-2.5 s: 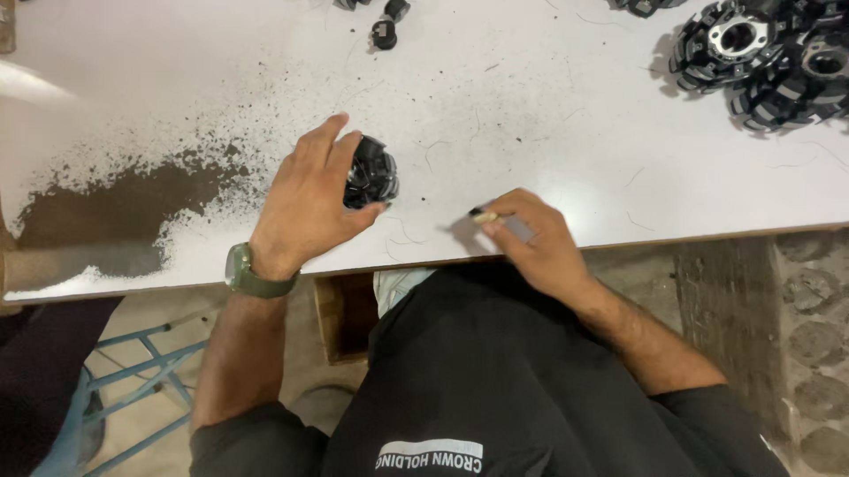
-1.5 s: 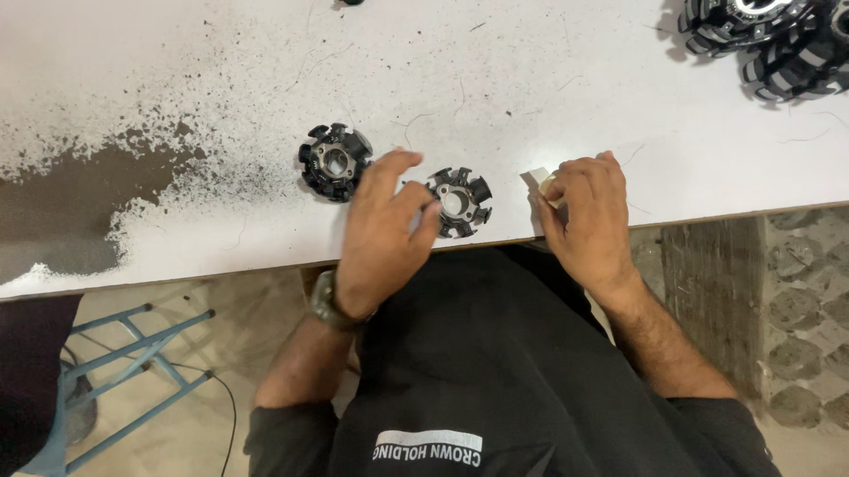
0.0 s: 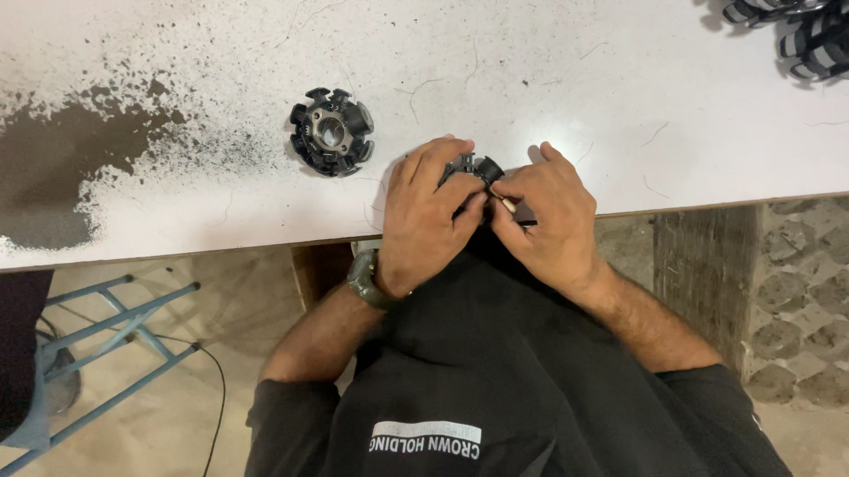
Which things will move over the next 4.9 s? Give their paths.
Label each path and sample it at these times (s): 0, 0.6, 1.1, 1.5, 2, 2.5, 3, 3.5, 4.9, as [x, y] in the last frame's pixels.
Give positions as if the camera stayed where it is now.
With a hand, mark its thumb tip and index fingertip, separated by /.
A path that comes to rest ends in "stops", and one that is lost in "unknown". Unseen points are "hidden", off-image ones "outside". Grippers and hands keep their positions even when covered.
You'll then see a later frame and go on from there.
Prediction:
small blade with taped handle: [507, 204] [420, 223] [475, 247] [436, 254] [425, 271] [450, 290] [502, 290] [543, 252] [404, 295]
black stator core with metal hub: [467, 189] [391, 204] [437, 235] [399, 249] [401, 258] [428, 276] [484, 278] [478, 192] [478, 192]
black stator core with metal hub: [330, 131] [330, 131] [330, 131] [330, 131] [330, 131] [330, 131] [330, 131] [317, 204] [398, 253]
left hand: [479, 198]/[477, 182] [389, 208]/[384, 197] [431, 237]/[421, 215] [388, 254]/[387, 244] [384, 256]/[381, 245] [408, 277]/[405, 269] [384, 296]/[381, 297] [347, 264]/[283, 210] [368, 295]/[364, 281]
right hand: [497, 198]/[502, 188] [414, 219]/[409, 211] [469, 245]/[474, 242] [429, 249]/[428, 244] [416, 264]/[414, 262] [439, 279]/[439, 281] [493, 280]/[494, 279] [541, 247]/[551, 249] [401, 292]/[399, 288]

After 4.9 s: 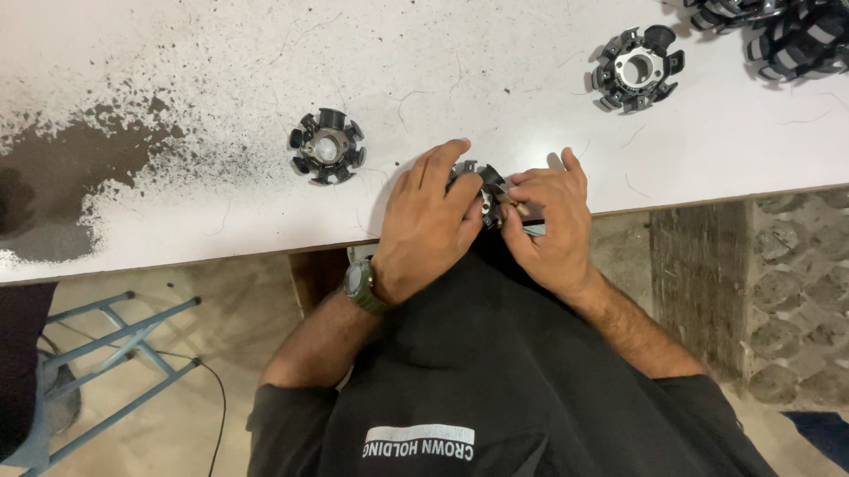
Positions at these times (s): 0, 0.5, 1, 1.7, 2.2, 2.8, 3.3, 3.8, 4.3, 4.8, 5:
small blade with taped handle: [517, 207] [476, 217] [459, 218] [467, 231] [477, 215] [442, 204] [390, 208] [360, 207] [360, 190] [359, 172] [356, 181]
black stator core with metal hub: [472, 196] [434, 198] [426, 201] [439, 211] [441, 207] [406, 208] [381, 200] [366, 197] [388, 166] [451, 100] [451, 100]
black stator core with metal hub: [326, 146] [326, 146] [326, 146] [326, 146] [326, 146] [326, 146] [326, 146] [326, 146] [326, 146] [168, 159] [177, 175]
left hand: [476, 205]/[475, 182] [435, 206]/[433, 193] [427, 205]/[419, 202] [436, 214]/[428, 210] [441, 215]/[429, 192] [384, 198]/[383, 186] [348, 187]/[346, 171] [315, 192]/[315, 178] [312, 184]/[299, 165] [290, 206]/[246, 105] [305, 215]/[281, 160]
right hand: [509, 206]/[515, 194] [465, 210]/[464, 201] [448, 214]/[451, 204] [457, 224]/[457, 218] [467, 210]/[471, 202] [429, 203]/[430, 195] [377, 205]/[373, 195] [351, 200]/[343, 189] [357, 160]/[346, 151] [362, 177]/[362, 170] [359, 187]/[358, 178]

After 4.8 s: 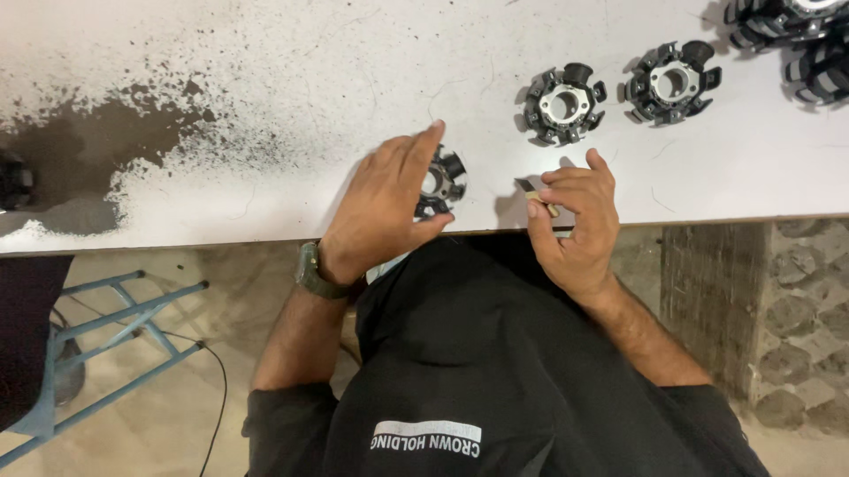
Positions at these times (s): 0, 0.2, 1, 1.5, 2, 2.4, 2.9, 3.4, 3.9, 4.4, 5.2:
small blade with taped handle: [536, 195] [532, 204] [522, 230] [533, 232] [537, 235] [523, 242] [533, 245] [528, 239] [504, 229] [518, 230] [500, 227]
black stator core with metal hub: [428, 182] [467, 204] [508, 218] [528, 223] [520, 216] [510, 233] [527, 240] [512, 237] [459, 220] [480, 222] [455, 211]
left hand: [444, 222]/[430, 119] [473, 235]/[471, 179] [480, 223]/[479, 208] [500, 228]/[497, 218] [493, 223]/[484, 211] [480, 223]/[479, 210] [490, 226]/[491, 220] [498, 229]/[492, 223] [464, 217]/[461, 215] [483, 218]/[478, 209] [466, 212]/[457, 209]
right hand: [533, 199]/[545, 194] [529, 210]/[540, 203] [511, 219]/[512, 210] [521, 228]/[526, 217] [521, 228]/[529, 220] [513, 235]/[518, 230] [519, 237]/[526, 231] [516, 234]/[519, 225] [492, 227]/[496, 217] [506, 225]/[510, 216] [488, 223]/[492, 214]

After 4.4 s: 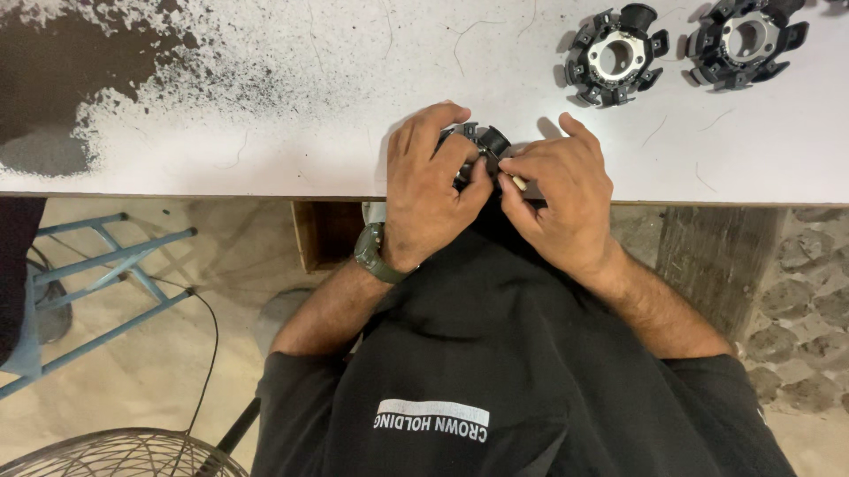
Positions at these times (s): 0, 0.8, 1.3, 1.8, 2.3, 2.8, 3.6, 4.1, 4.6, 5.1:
small blade with taped handle: [517, 182] [498, 177] [504, 178] [564, 194] [601, 202] [579, 198] [602, 211] [604, 207] [611, 196] [607, 224]
black stator core with metal hub: [475, 159] [455, 151] [458, 152] [519, 168] [545, 190] [537, 195] [564, 213] [570, 212] stops
left hand: [478, 165]/[474, 154] [459, 158]/[449, 153] [459, 158]/[453, 162] [518, 172]/[518, 170] [511, 179]/[502, 177] [541, 204]/[528, 181] [550, 203]/[559, 181] [557, 191]/[565, 177] [552, 216]/[558, 205] [545, 192]/[552, 177]
right hand: [505, 175]/[510, 164] [484, 172]/[490, 161] [487, 174]/[490, 161] [545, 183]/[553, 175] [587, 195]/[601, 190] [562, 193]/[578, 180] [584, 203]/[599, 197] [586, 204]/[598, 193] [590, 198]/[603, 185] [581, 220]/[597, 210]

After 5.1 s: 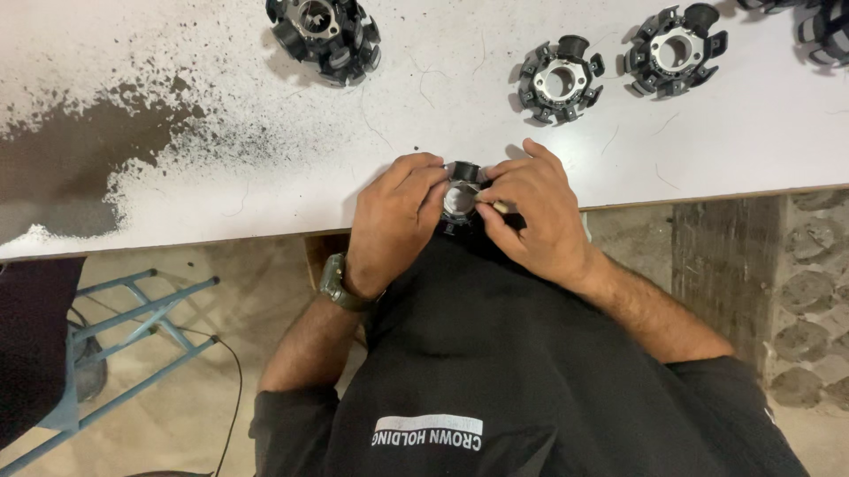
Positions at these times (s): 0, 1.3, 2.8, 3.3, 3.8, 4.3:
small blade with taped handle: [501, 208] hidden outside [553, 129] [481, 134] [502, 146]
black stator core with metal hub: [460, 199] [467, 182] [813, 34] [721, 16] stops
black stator core with metal hub: [316, 19] [316, 19] [316, 19] [316, 19] [316, 19] [304, 125]
black stator core with metal hub: [330, 40] [330, 40] [330, 40] [330, 40] [330, 40] [314, 132]
black stator core with metal hub: [342, 57] [342, 57] [342, 57] [342, 57] [342, 57] [327, 142]
left hand: [442, 185]/[444, 171] [424, 184]/[419, 175] [788, 84]/outside [334, 235]/[342, 182] [193, 10]/outside [325, 157]/[277, 38]
right hand: [481, 208]/[486, 195] [479, 191]/[476, 178] outside [553, 139]/[564, 122] [480, 145]/[490, 124] [503, 160]/[519, 139]

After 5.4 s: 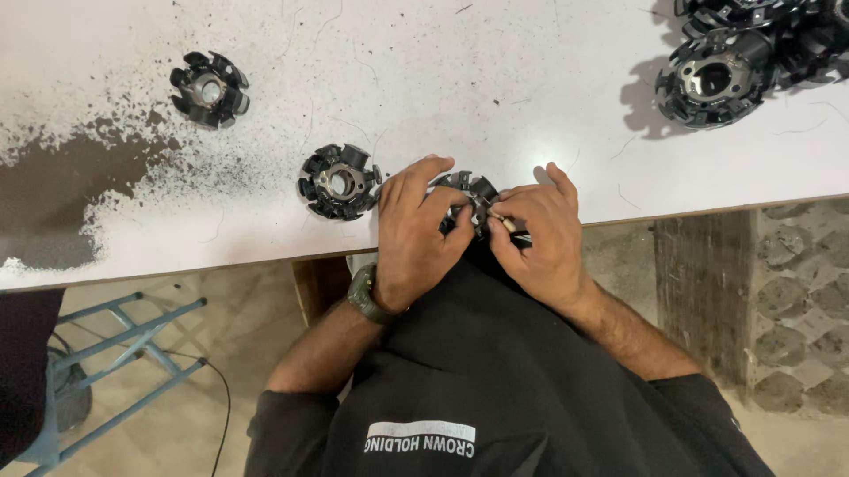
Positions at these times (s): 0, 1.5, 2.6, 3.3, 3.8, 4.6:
small blade with taped handle: [508, 225] [481, 230] [498, 210] [488, 233] [500, 219] [518, 198]
black stator core with metal hub: [462, 207] [451, 213] [454, 215] [459, 222] [450, 222] [585, 46]
black stator core with metal hub: [340, 182] [340, 182] [340, 182] [340, 182] [340, 182] [432, 214]
left hand: [464, 213]/[459, 201] [445, 212]/[435, 209] [442, 219]/[448, 203] [441, 213]/[440, 203] [428, 221]/[425, 213] [455, 253]/[445, 174]
right hand: [494, 220]/[500, 208] [475, 228]/[476, 219] [485, 208]/[486, 202] [472, 225]/[473, 216] [458, 220]/[458, 215] [518, 203]/[531, 193]

